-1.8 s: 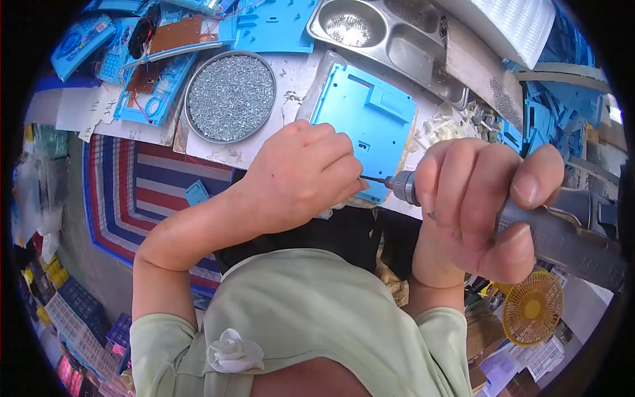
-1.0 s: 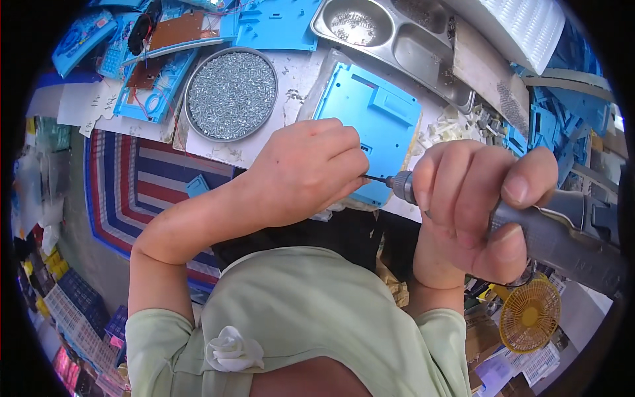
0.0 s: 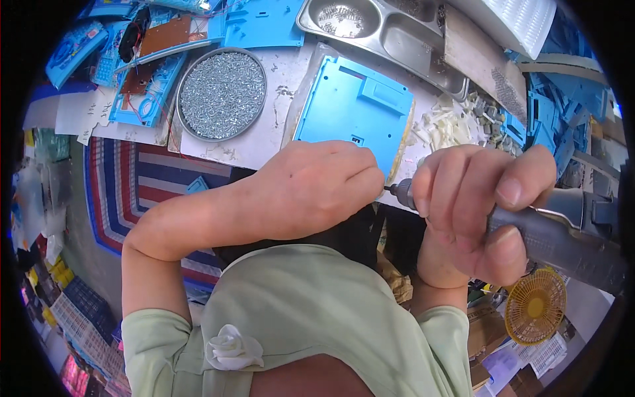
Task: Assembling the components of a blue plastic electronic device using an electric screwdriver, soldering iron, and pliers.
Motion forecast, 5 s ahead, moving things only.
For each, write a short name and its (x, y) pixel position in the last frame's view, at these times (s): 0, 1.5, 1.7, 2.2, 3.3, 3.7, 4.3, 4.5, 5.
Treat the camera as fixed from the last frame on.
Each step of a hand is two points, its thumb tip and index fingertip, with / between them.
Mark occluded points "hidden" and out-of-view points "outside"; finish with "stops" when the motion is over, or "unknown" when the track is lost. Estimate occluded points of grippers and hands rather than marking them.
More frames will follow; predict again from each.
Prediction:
grey electric screwdriver: (531, 233) (511, 187) (513, 162) (511, 70) (447, 5) outside (427, 24) (423, 28) (403, 111)
closed blue plastic device: (355, 121) (356, 126) (354, 120) (356, 119) (319, 118) stops
left hand: (361, 195)/(360, 188) (345, 153)/(329, 137) (343, 155)/(326, 138) (344, 155)/(331, 141) (237, 98)/(233, 92) (238, 91)/(232, 89) (277, 122)/(267, 118) (315, 140)/(310, 131) (305, 146)/(307, 136)
right hand: (507, 254)/(514, 178) (426, 151)/(448, 148) (432, 138)/(449, 131) (446, 51)/(450, 45) outside outside (329, 22)/(351, 29) (325, 25)/(341, 24) (418, 137)/(362, 72)

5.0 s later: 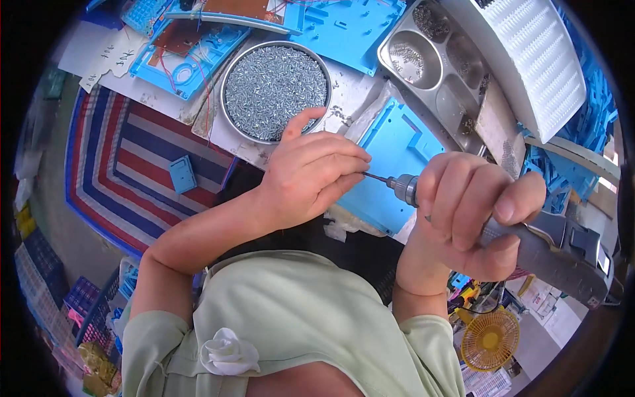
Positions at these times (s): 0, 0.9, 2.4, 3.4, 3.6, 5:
grey electric screwdriver: (516, 243) (495, 206) (505, 234) (536, 255) (527, 211) (558, 111)
closed blue plastic device: (395, 167) (374, 173) (408, 177) (152, 184) (153, 217) hidden
open blue device with brown circuit board: (238, 8) (238, 8) (238, 8) (238, 8) (238, 8) (364, 158)
left hand: (351, 176)/(360, 170) (326, 181)/(325, 174) (380, 182)/(404, 169) (148, 203)/(147, 200) (150, 229)/(144, 232) (375, 128)/(393, 100)
right hand: (514, 255)/(506, 209) (398, 200)/(409, 168) (495, 205)/(501, 196) (538, 271)/(541, 248) (534, 233)/(529, 203) (413, 183)/(423, 166)

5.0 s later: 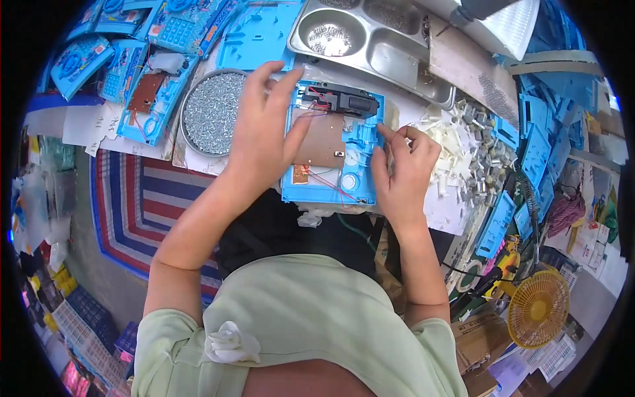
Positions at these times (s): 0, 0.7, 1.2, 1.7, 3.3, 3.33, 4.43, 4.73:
open blue device with brown circuit board: (332, 144) (338, 141) (340, 137) (342, 144) (341, 142) (340, 142) (350, 138) (350, 138)
white plastic latch: hidden hidden hidden hidden hidden hidden (446, 173) (387, 193)
left hand: (305, 109)/(303, 77) (317, 221)/(327, 213) (286, 225)/(282, 220) (292, 202)/(295, 191) (292, 200)/(295, 189) (291, 201)/(295, 189) (381, 100)/(389, 87) (338, 176)/(354, 173)
right hand: (380, 150)/(383, 129) (361, 213)/(359, 184) (298, 199)/(303, 178) (467, 76)/(464, 78) (360, 189)/(365, 178) (374, 180)/(378, 167) (437, 183)/(448, 168) (391, 207)/(393, 185)

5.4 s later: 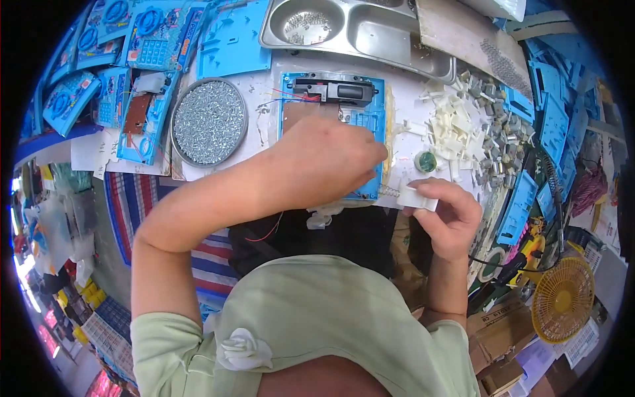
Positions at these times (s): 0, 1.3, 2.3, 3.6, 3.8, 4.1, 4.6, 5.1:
white plastic latch: (417, 199) (429, 164) (358, 149) (364, 150) stops
metal coil spring: (390, 191) (403, 149) hidden hidden hidden hidden hidden hidden
small grey metal solenoid: hidden hidden hidden (460, 141) (481, 140) (490, 159) (472, 157) (462, 160)
left hand: (363, 169)/(371, 154) (359, 167)/(363, 160) (336, 139)/(333, 131) (458, 138)/(449, 126) (480, 51)/(475, 46) (471, 40)/(471, 37) (477, 29)/(473, 25) (471, 41)/(471, 39)
right hand: (410, 216)/(417, 187) (425, 181)/(433, 158) (374, 160)/(372, 148) (448, 156)/(468, 127) (472, 155)/(488, 129) (480, 170)/(496, 146) (462, 171)/(474, 145) (453, 175)/(464, 149)

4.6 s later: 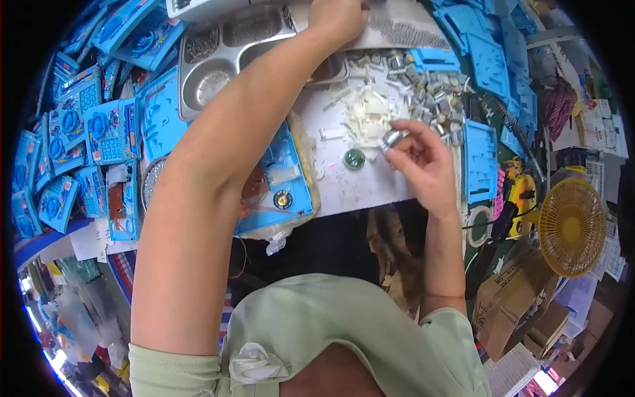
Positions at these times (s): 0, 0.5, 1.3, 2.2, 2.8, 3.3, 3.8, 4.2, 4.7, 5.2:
small grey metal solenoid: (393, 138) (385, 146) (366, 160) (294, 189) (296, 204) (297, 220) (329, 139) (290, 149) stops
left hand: (363, 13)/(360, 11) (365, 27)/(366, 25) (344, 110)/(347, 101) (282, 211)/(270, 190) (276, 217)/(265, 210) (276, 226)/(267, 218) (287, 199)/(285, 174) (228, 179)/(202, 152) (250, 184)/(245, 180) (254, 187)/(234, 171)
right hand: (388, 155)/(391, 125) (382, 162)/(383, 133) (374, 172)/(363, 150) (295, 206)/(280, 174) (292, 216)/(280, 193) (293, 227)/(281, 215) (326, 152)/(318, 129) (294, 154)/(289, 139) (277, 156)/(264, 143) (253, 158)/(239, 156)

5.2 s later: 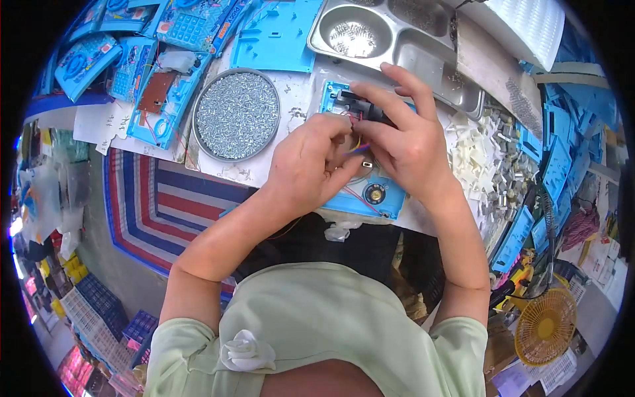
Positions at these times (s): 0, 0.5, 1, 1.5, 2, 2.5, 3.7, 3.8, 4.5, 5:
black-handled soldering iron: hidden hidden hidden hidden hidden hidden hidden hidden (527, 266) (449, 222)
left hand: (352, 161)/(349, 134) (361, 147)/(366, 129) (371, 141)/(378, 132) (366, 135)/(368, 123) (361, 151)/(374, 142) (345, 134)/(351, 126) (391, 145)/(396, 138) (391, 151)/(395, 145) (387, 155)/(391, 149) (386, 157)/(392, 150)
right hand: (370, 133)/(363, 123) (397, 143)/(400, 133) (395, 150)/(403, 143) (399, 148)/(408, 142) (386, 162)/(397, 159) (395, 153)/(404, 147) (503, 212)/(508, 209) (540, 245)/(545, 238) (528, 287)/(526, 282) (443, 231)/(453, 218)

